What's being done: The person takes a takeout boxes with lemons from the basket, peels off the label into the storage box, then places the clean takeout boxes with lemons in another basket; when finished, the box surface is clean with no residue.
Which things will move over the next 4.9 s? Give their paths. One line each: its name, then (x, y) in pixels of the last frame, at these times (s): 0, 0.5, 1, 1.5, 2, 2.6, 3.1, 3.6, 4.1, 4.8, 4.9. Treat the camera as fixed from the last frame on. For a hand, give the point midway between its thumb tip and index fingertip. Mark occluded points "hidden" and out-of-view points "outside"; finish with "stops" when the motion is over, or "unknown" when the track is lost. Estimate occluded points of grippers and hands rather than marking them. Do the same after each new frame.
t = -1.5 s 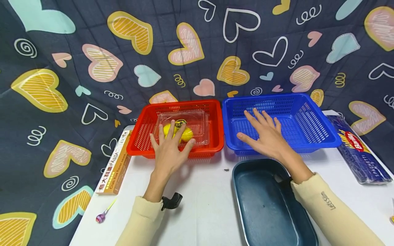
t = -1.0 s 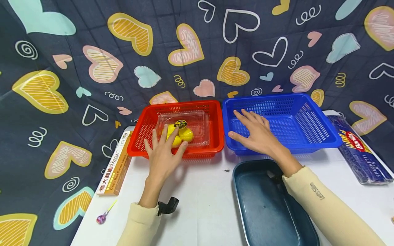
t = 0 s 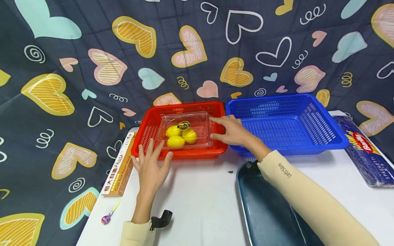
clear plastic takeout box with lemons: (186, 130) (186, 130) (186, 130) (186, 130) (185, 130) (183, 130) (177, 132) stops
round black and gold label sticker: (184, 125) (184, 125) (184, 125) (184, 125) (183, 125) (182, 125) (176, 127) stops
left hand: (165, 147) (154, 149) (148, 150) stops
right hand: (208, 127) (202, 127) (200, 127) (200, 121) (200, 114) (198, 118) (194, 119) stops

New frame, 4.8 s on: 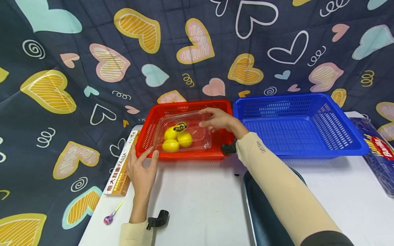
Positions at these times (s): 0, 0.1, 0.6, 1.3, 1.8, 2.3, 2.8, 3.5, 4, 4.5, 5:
clear plastic takeout box with lemons: (183, 133) (183, 133) (185, 129) (189, 121) (196, 116) (211, 122) (216, 138) (213, 175) (208, 190) (207, 194) (206, 194)
round black and gold label sticker: (180, 127) (180, 127) (181, 126) (185, 118) (193, 112) (209, 118) (213, 134) (206, 175) (202, 188) stops
right hand: (196, 119) (196, 119) (197, 116) (203, 106) (215, 102) (237, 108) (244, 123) (236, 160) (228, 174) (226, 178) (227, 180)

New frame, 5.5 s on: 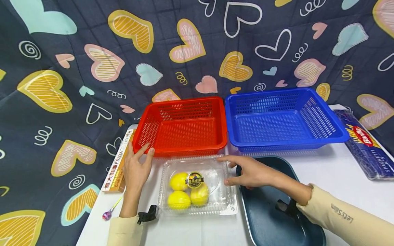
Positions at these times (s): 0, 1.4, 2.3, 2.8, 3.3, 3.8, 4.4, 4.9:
left hand: (147, 146) (154, 148) (179, 180) stops
right hand: (219, 172) (218, 158) (199, 169) (191, 176) (192, 179) (189, 179) (191, 180) (193, 180)

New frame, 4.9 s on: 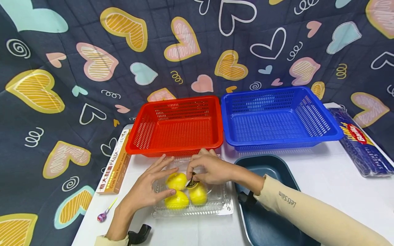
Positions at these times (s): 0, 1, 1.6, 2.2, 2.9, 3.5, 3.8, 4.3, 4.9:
round black and gold label sticker: (192, 182) (201, 171) (244, 171) (249, 182) stops
right hand: (189, 181) (196, 165) (239, 168) (245, 180) (247, 179) (249, 175) (252, 170) (276, 148) (309, 123)

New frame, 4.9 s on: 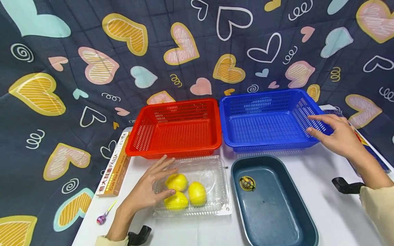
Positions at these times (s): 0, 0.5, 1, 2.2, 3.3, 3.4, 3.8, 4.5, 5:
clear plastic takeout box with lemons: (193, 187) (193, 187) (193, 187) (192, 188) (197, 174) (199, 172) (207, 155) (228, 129) (245, 114)
left hand: (174, 181) (174, 181) (166, 178) (163, 176) (163, 163) (164, 160) (171, 145) (194, 119) (212, 107)
right hand: (304, 124) (313, 122) stops

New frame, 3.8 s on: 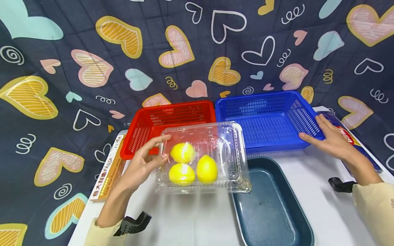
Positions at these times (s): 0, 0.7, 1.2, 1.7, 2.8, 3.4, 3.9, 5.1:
clear plastic takeout box with lemons: (203, 158) (224, 131) (240, 116) (250, 110) (261, 111) (264, 112) (266, 114) (265, 116)
left hand: (166, 148) (190, 121) (207, 109) (222, 104) (237, 103) (242, 105) (244, 106) (240, 110)

